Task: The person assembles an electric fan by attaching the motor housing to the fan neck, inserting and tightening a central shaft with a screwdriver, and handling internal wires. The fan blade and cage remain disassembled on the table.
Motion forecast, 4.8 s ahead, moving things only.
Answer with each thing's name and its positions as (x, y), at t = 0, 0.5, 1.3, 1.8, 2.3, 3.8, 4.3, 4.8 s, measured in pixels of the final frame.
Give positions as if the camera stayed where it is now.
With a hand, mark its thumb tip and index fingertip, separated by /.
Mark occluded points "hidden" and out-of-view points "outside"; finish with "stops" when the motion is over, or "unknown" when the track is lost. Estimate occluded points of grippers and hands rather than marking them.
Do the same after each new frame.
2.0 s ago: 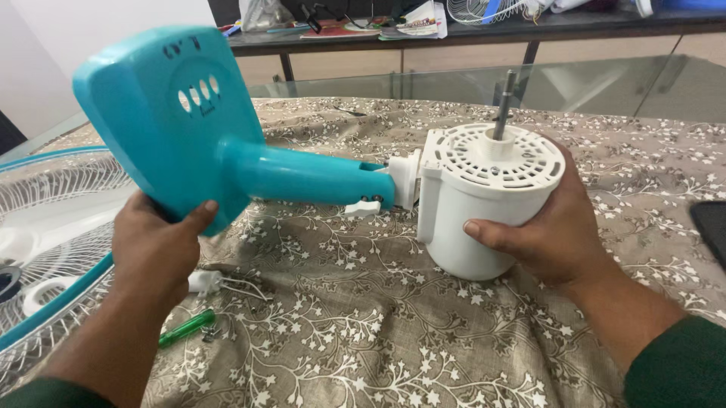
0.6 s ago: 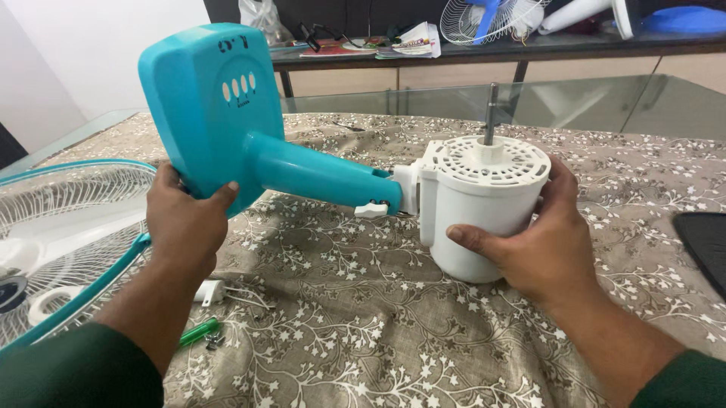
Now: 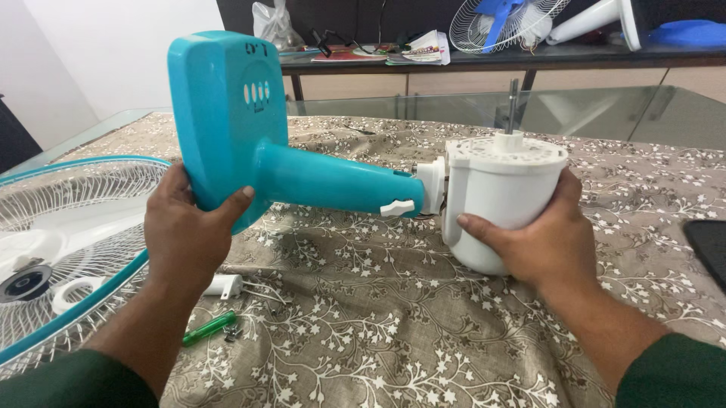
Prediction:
teal fan stand with white motor housing: (318, 179) (319, 172) (326, 169) (344, 169) (445, 186) (494, 244) (503, 215) (501, 190)
left hand: (250, 191)/(218, 171) (270, 151)/(253, 134) (278, 186)/(266, 173) (301, 188)/(288, 179) (466, 235)/(443, 203) (405, 259)/(372, 214) (428, 250)/(386, 202) (426, 243)/(388, 207)
right hand: (469, 223)/(555, 174) (469, 157)/(491, 175) (457, 188)/(551, 162) (479, 193)/(540, 135) (553, 175)/(573, 140) (582, 241)/(560, 230) (572, 201)/(557, 195) (559, 195)/(553, 198)

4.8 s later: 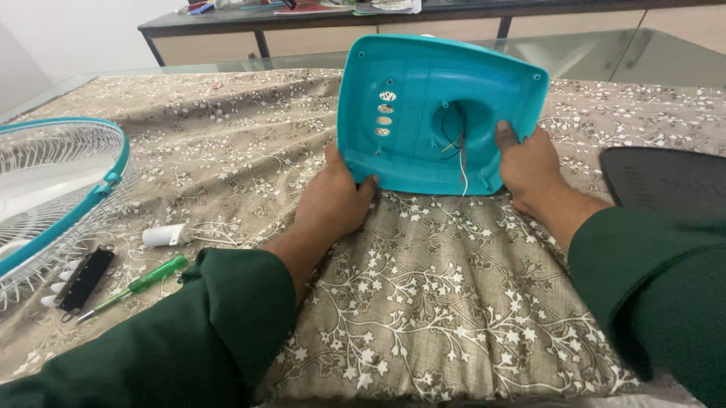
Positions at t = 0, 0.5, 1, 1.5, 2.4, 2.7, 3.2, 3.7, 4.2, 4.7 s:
white cylindrical capacitor with wire leads: (165, 236) (165, 236) (165, 236) (184, 231) (434, 266) (429, 266) (417, 271) (418, 277) (407, 285) (391, 293)
left hand: (372, 180)/(334, 147) (372, 179)/(337, 151) (270, 196)/(285, 184) (202, 243)/(198, 222) (441, 201)/(435, 226) (422, 190)/(429, 191) (427, 193)/(431, 201) (430, 199)/(433, 207) (439, 206)/(440, 219) (445, 220)/(446, 229)
right hand: (500, 124)/(496, 129) (498, 123)/(496, 143) (493, 129)/(501, 140) (487, 166)/(509, 160) (438, 202)/(431, 207) (435, 206)/(438, 206) (430, 211)/(432, 218) (432, 219)/(434, 228) (454, 206)/(452, 178) (455, 220)/(443, 211)

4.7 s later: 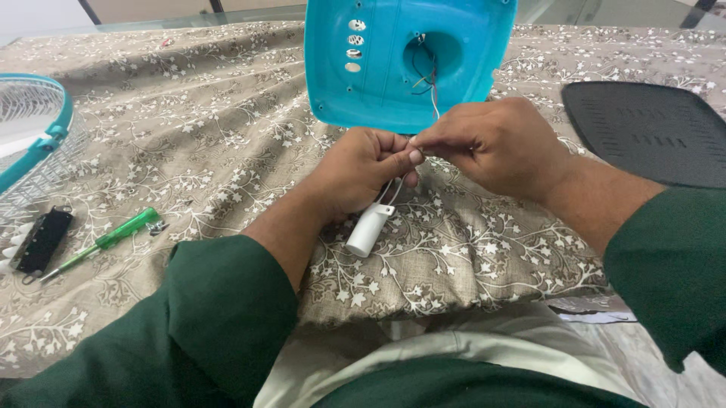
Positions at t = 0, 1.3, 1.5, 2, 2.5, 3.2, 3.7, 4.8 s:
white cylindrical capacitor with wire leads: (369, 230) (370, 231) (368, 231) (371, 230) (369, 228) (365, 231) (364, 235) (395, 183)
left hand: (420, 157)/(421, 169) (423, 159)/(420, 172) (418, 160)/(418, 173) (426, 165)/(428, 171) (421, 158)/(421, 170) (425, 173)/(425, 177) (421, 167)/(418, 180) (404, 101)/(400, 115)
right hand: (430, 152)/(419, 144) (440, 143)/(437, 164) (443, 166)/(438, 146) (439, 158)/(442, 181) (443, 165)/(434, 139) (429, 154)/(433, 175) (429, 165)/(424, 163) (478, 99)/(456, 148)

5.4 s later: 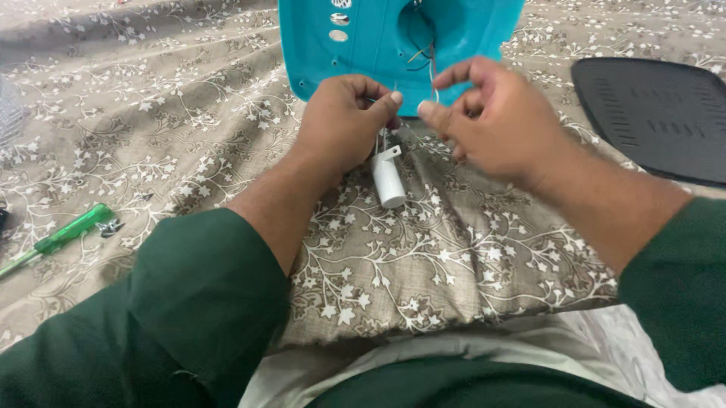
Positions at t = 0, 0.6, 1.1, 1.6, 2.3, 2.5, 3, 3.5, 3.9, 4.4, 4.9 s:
white cylindrical capacitor with wire leads: (388, 179) (397, 185) (397, 187) (394, 190) (397, 188) (397, 187) (393, 185) (394, 181) (397, 174) stops
left hand: (398, 99)/(390, 108) (406, 102)/(398, 110) (408, 99)/(398, 108) (406, 109)/(398, 118) (409, 111)/(404, 117) (408, 114)/(405, 117) (415, 107)/(413, 106) (416, 101)/(410, 102) (417, 89)/(414, 89) (420, 87)/(418, 86) (422, 85)/(424, 86)
right hand: (427, 112)/(440, 92) (423, 102)/(429, 93) (439, 97)/(469, 64) (417, 104)/(435, 88) (431, 100)/(458, 61) (433, 98)/(456, 56) (422, 94)/(427, 86) (421, 99)/(426, 93) (423, 95)/(429, 95) (427, 90)/(430, 90) (432, 91)/(436, 95)

